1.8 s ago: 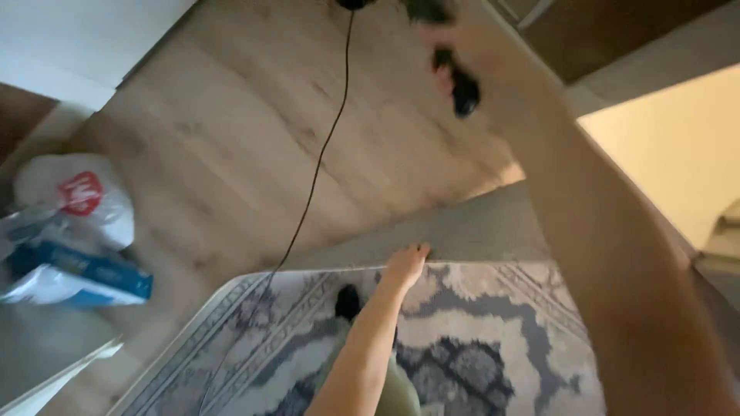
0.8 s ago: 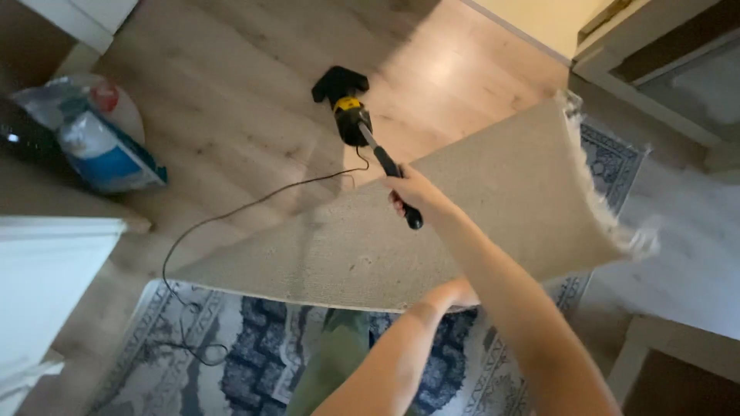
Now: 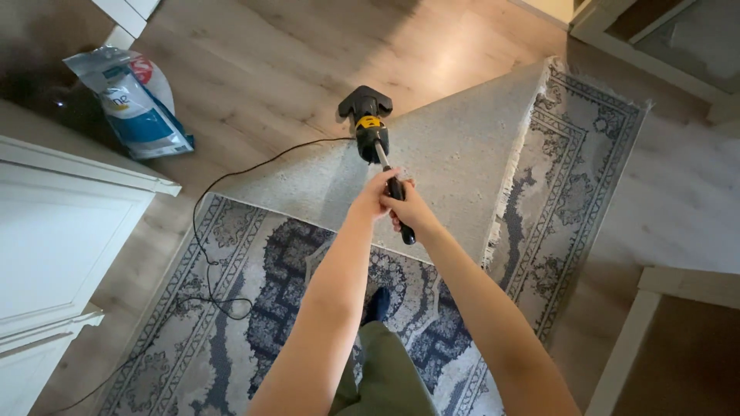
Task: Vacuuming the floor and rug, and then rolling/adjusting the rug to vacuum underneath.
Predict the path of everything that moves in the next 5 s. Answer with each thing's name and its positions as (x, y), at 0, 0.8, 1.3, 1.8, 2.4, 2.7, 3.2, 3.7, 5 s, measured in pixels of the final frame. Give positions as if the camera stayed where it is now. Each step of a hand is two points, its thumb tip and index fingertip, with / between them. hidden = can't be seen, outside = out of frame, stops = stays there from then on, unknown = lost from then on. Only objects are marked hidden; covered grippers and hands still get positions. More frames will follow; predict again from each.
black and yellow stick vacuum: (372, 141) (349, 15) outside outside outside outside outside outside outside
left hand: (393, 165)/(408, 180) (371, 53)/(367, 68) (368, 26)/(365, 34) outside outside/(394, 2) (397, 2)/(390, 1) (390, 1)/(379, 14) outside outside
right hand: (382, 200)/(391, 194) (347, 71)/(352, 63) (346, 40)/(350, 32) outside outside (375, 23)/(376, 27) (374, 11)/(366, 14) outside outside

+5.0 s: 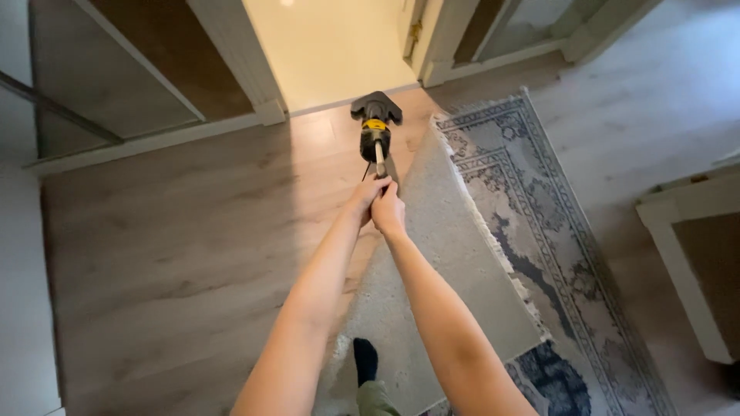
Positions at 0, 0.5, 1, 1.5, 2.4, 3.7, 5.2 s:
black and yellow stick vacuum: (376, 141) (388, 167) (403, 129) (379, 166) (233, 410) outside outside
left hand: (392, 180)/(393, 178) (392, 201)/(390, 203) (411, 172)/(403, 178) (398, 212)/(393, 222) outside outside outside
right hand: (379, 187)/(388, 186) (372, 205)/(384, 204) (392, 165)/(395, 170) (381, 222)/(379, 215) outside outside outside

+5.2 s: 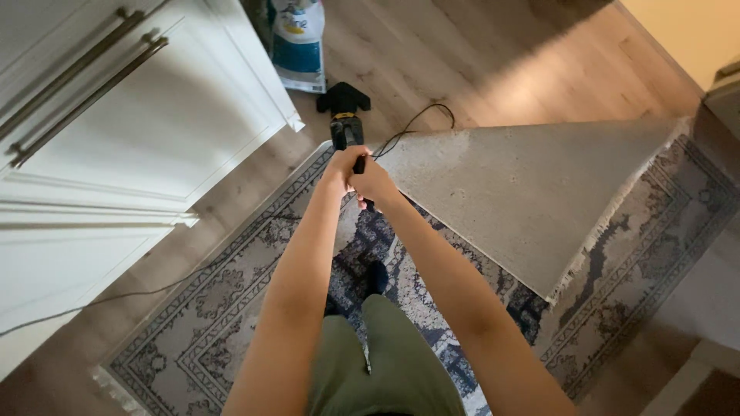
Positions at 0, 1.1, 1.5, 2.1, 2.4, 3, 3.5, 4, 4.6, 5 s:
black and yellow stick vacuum: (347, 132) (427, 94) (489, 55) outside outside outside outside outside outside outside
left hand: (369, 150)/(368, 162) (446, 141)/(438, 152) (501, 105)/(490, 108) (534, 43)/(521, 55) (539, 17)/(527, 25) outside outside outside outside outside
right hand: (355, 179)/(356, 166) (428, 160)/(441, 154) (481, 111)/(491, 113) (517, 34)/(527, 31) (525, 4)/(532, 4) outside outside outside outside outside

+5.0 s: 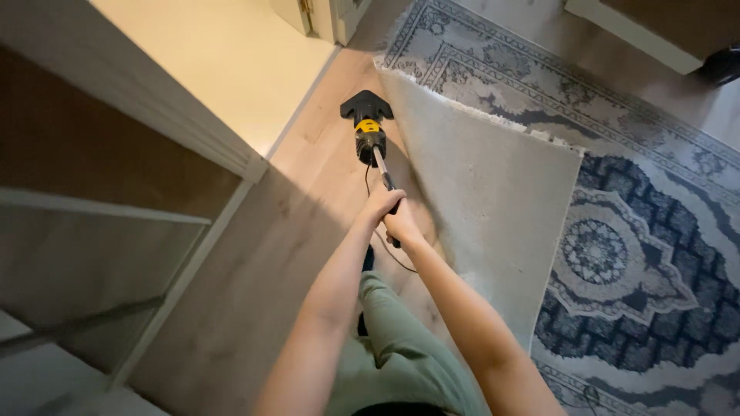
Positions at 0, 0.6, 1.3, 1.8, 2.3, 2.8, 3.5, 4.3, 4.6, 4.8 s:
black and yellow stick vacuum: (371, 143) (363, 35) outside outside outside outside outside outside outside outside
left hand: (402, 193)/(399, 188) (379, 94)/(375, 101) outside outside outside outside (422, 4)/(417, 13) (422, 6)/(412, 14) outside/(421, 3) outside
right hand: (384, 215)/(389, 201) (355, 92)/(364, 89) outside outside outside outside outside (396, 2)/(412, 6) outside outside

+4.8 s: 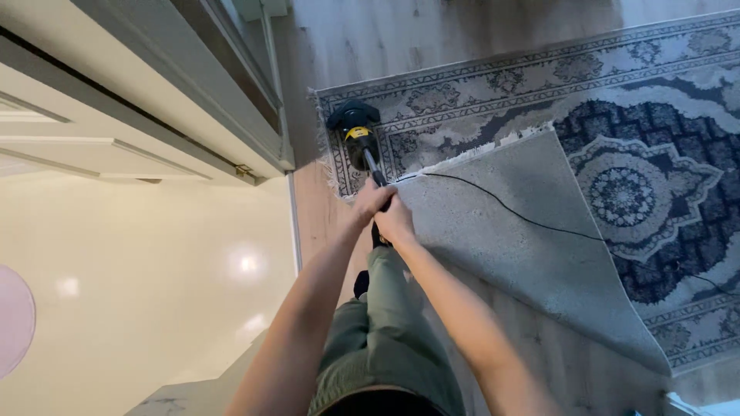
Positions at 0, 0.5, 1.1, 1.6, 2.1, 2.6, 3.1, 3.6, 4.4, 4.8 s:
black and yellow stick vacuum: (363, 149) (360, 113) (359, 46) (349, 9) outside outside outside (338, 39) (346, 77) (351, 82)
blue and grey patterned rug: (590, 202) (590, 202) (590, 202) (590, 202) (590, 202) (590, 202) (590, 202) (417, 138) (424, 152) (450, 183)
left hand: (394, 188)/(378, 184) (391, 166)/(383, 169) (391, 97)/(376, 103) (384, 64)/(369, 71) (367, 29)/(355, 38) (331, 38)/(336, 57) (335, 92)/(334, 99) (321, 107)/(307, 109) (311, 90)/(310, 92) (337, 104)/(331, 105)
right hand: (376, 210)/(388, 194) (371, 181)/(384, 164) (371, 112)/(382, 104) (368, 81)/(378, 72) (349, 37)/(358, 29) (355, 22)/(363, 19) (355, 73)/(359, 69) (346, 79)/(350, 76) (353, 107)/(357, 102) (355, 113)/(360, 108)

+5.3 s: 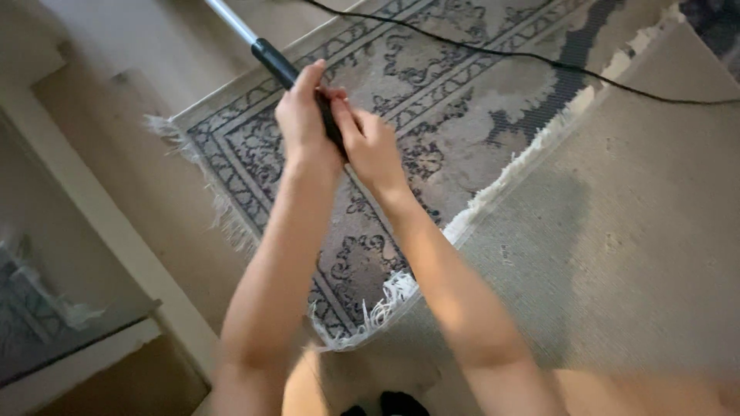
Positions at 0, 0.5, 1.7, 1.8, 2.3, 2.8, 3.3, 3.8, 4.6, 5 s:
black and yellow stick vacuum: (243, 30) outside hidden hidden hidden hidden hidden outside outside outside
blue and grey patterned rug: (497, 185) (497, 185) (497, 185) (497, 185) (497, 185) (497, 185) (497, 185) (497, 185) (706, 86) outside
left hand: (318, 62)/(316, 82) (501, 28)/(496, 43) unknown
right hand: (331, 104)/(320, 109) (530, 57)/(519, 54) unknown

